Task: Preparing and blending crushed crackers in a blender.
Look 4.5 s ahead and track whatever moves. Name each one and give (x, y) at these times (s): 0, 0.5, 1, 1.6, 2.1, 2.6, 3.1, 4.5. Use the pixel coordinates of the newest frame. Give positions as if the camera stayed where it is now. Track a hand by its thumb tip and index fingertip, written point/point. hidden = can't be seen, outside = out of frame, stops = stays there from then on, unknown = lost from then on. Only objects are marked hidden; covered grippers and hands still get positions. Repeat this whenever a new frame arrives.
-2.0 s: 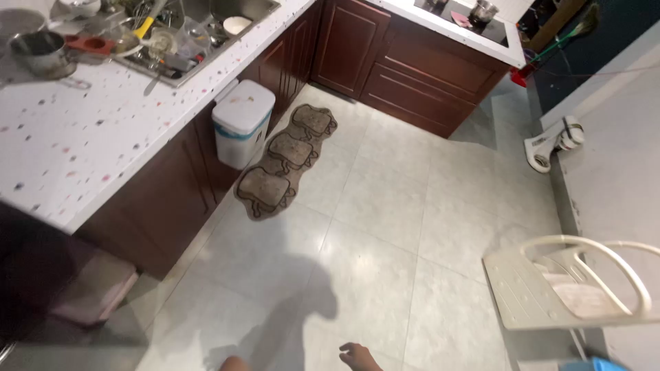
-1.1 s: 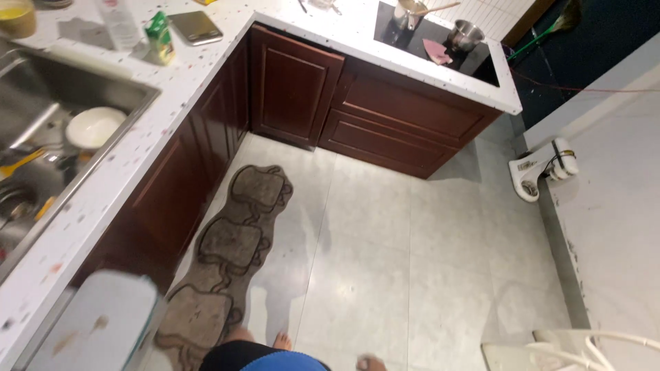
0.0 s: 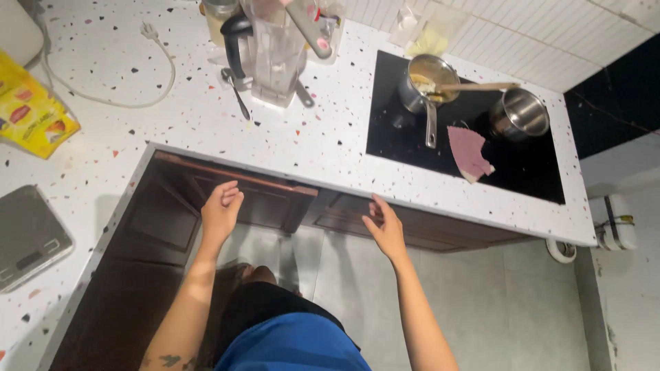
clear blender jar with black handle: (276, 54) (282, 73) (294, 115) (312, 127) (316, 123) (325, 123) (328, 122) (325, 141)
pink spatula with grey handle: (299, 19) (299, 19) (361, 31) (326, 22) (322, 16) (328, 34) (317, 26) (308, 22)
left hand: (243, 195)/(237, 184) (251, 62)/(233, 44) (248, 79)/(242, 83) (260, 82)/(255, 85) (259, 82)/(255, 85) (261, 79)/(256, 83) (261, 80)/(258, 81) (265, 88)/(260, 89)
right hand: (365, 220)/(375, 197) (296, 73)/(322, 25) (408, 60)/(409, 54) (348, 39)/(348, 30) (343, 30)/(341, 18) (350, 32)/(356, 36) (337, 37)/(342, 28) (325, 36)/(328, 26)

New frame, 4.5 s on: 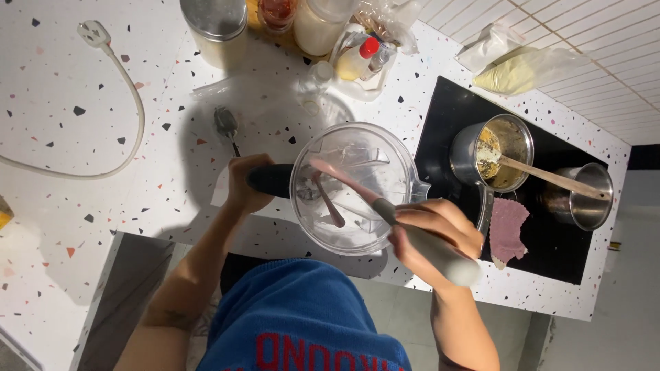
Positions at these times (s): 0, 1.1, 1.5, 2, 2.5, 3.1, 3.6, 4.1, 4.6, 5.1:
clear blender jar with black handle: (345, 188) (354, 196) (355, 195) (334, 198) (323, 253) (299, 266) (292, 288) (367, 329) outside outside
pink spatula with grey handle: (379, 206) (454, 276) (479, 276) (478, 209) (398, 200) (419, 229) stops
small metal spoon: (328, 202) (343, 206) (341, 208) (330, 216) (314, 259) (305, 322) (337, 315) (361, 310) (410, 356) outside
left hand: (281, 173)/(274, 176) (291, 199)/(285, 202) (291, 201)/(284, 205) (278, 204)/(271, 207) (254, 242)/(237, 247) (233, 269)/(207, 293) (209, 278)/(181, 297) (308, 325)/(282, 342) outside outside
right hand: (402, 222)/(411, 211) (504, 364)/(497, 339) (536, 330)/(531, 307) (498, 268)/(488, 263) (431, 248)/(417, 238) (319, 311)/(329, 289) (294, 272)/(296, 263) (373, 337)/(370, 322) (421, 367)/(421, 359) outside

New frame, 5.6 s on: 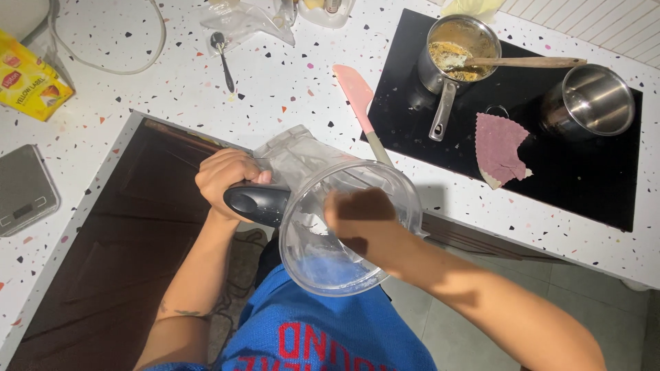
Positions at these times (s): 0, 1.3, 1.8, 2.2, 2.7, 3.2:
clear blender jar with black handle: (332, 206) (321, 162) (317, 169) (324, 183) (326, 188) (334, 187)
small metal spoon: hidden (360, 212) (356, 224) (314, 200) (327, 183) (343, 168)
left hand: (273, 167)/(256, 178) (278, 137)/(253, 142) (265, 125)/(234, 140) (267, 134)/(239, 148) (263, 122)/(235, 133) (267, 109)/(239, 121)
right hand: (335, 203)/(347, 212) (390, 247)/(385, 234) (390, 259)/(390, 248) (350, 240)/(337, 216) (354, 221)/(355, 217) (368, 200)/(370, 196)

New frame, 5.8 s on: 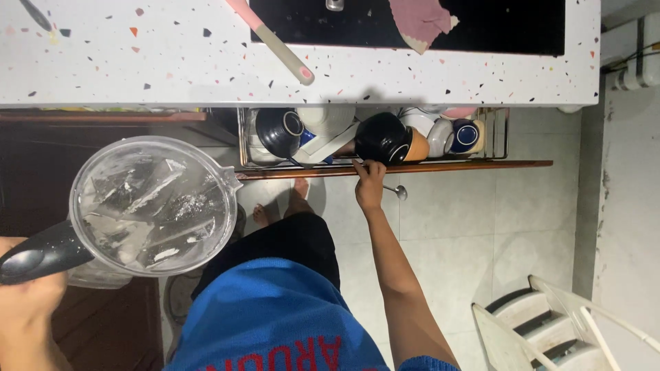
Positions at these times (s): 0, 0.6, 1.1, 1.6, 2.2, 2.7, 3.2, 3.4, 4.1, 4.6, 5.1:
clear blender jar with black handle: (144, 211) (241, 185) (273, 181) (327, 183) (466, 42) outside (536, 8) (539, 12) (543, 13) outside (536, 7)
small metal spoon: (392, 190) (453, 237) (457, 225) (501, 233) hidden hidden hidden hidden hidden hidden hidden
brown wooden dish-rack drawer: (392, 168) (381, 193) stops
small orange bowl with cream inside: (416, 145) (411, 182) (407, 205) (437, 187) (462, 92) (482, 92) stops
left hand: (46, 253)/(46, 258) (176, 203)/(168, 209) (214, 208)/(202, 209) (271, 184)/(256, 184) (498, 33)/(492, 12) (559, 15)/(565, 3) (555, 43)/(559, 35) (559, 46)/(562, 39) (566, 52)/(571, 48) (580, 46)/(641, 14) (504, 30)/outside
right hand: (364, 178)/(354, 162) (404, 196)/(398, 189) (399, 202)/(415, 190) (447, 182)/(451, 176) (475, 109)/(474, 97) (537, 60)/(516, 61) (569, 52)/(559, 35) (579, 65)/(582, 38) (554, 76)/(577, 47) (556, 70)/(573, 54) (560, 90)/(574, 81)

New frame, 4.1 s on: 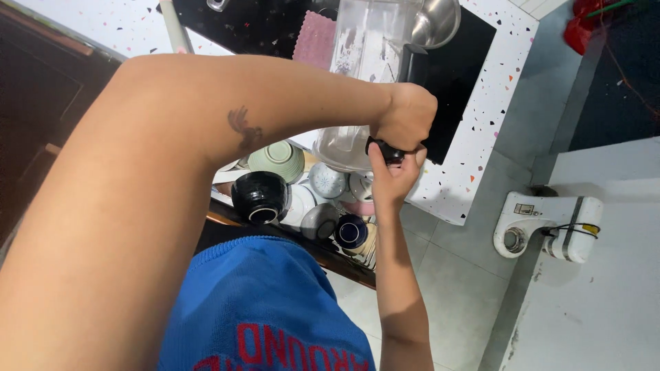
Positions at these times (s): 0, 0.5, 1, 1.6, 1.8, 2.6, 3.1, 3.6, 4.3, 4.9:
clear blender jar with black handle: (366, 82) (377, 75) (371, 80) (381, 78) (374, 74) (356, 74) (353, 68) (348, 57) (333, 53) (345, 54)
left hand: (385, 131)/(389, 128) (380, 122)/(418, 108) (343, 88)/(353, 64) (344, 97)/(359, 53) (341, 88)/(358, 49) (316, 24)/(368, 61) (297, 9)/(364, 49) (284, 13)/(343, 41) (272, 5)/(335, 10) (286, 4)/(335, 12)
right hand: (369, 148)/(395, 131) (375, 144)/(394, 137) (368, 161)/(383, 159) (364, 174)/(382, 166) (365, 164)/(393, 156) (390, 8)/(388, 17) (419, 87)/(412, 44) (349, 90)/(356, 87) (320, 42)/(325, 42) (318, 46)/(323, 43)

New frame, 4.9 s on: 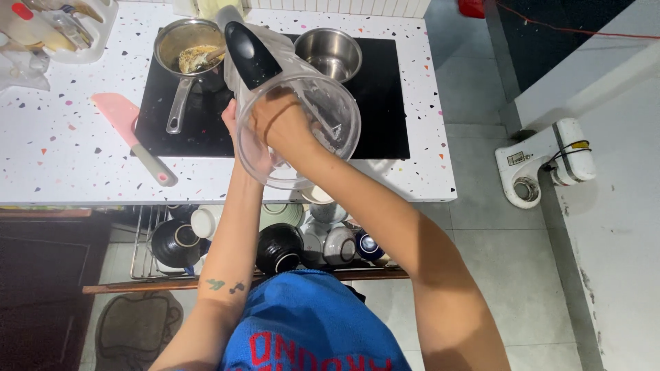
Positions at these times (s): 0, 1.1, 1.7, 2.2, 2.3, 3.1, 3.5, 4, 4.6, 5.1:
clear blender jar with black handle: (289, 111) (289, 104) (288, 86) (307, 105) (311, 107) (307, 109) (315, 109) (301, 104) (304, 99) (304, 94)
small metal spoon: hidden hidden (335, 158) (350, 179) hidden hidden hidden (340, 191) (335, 190) (340, 186)
left hand: (230, 100)/(267, 87) (227, 95)/(270, 84) (256, 91)/(288, 92) (287, 123)/(283, 88) (292, 127)/(283, 87) (285, 123)/(288, 89) (293, 125)/(293, 86) (278, 116)/(288, 87) (281, 112)/(291, 90) (279, 109)/(294, 87)
right hand: (268, 116)/(269, 112) (291, 112)/(295, 106) (346, 160)/(341, 149) (358, 177)/(358, 177) (358, 181)/(358, 178) (354, 188)/(354, 181) (354, 193)/(351, 182) (349, 187)/(344, 187) (346, 175)/(344, 180) (344, 163)/(339, 164)

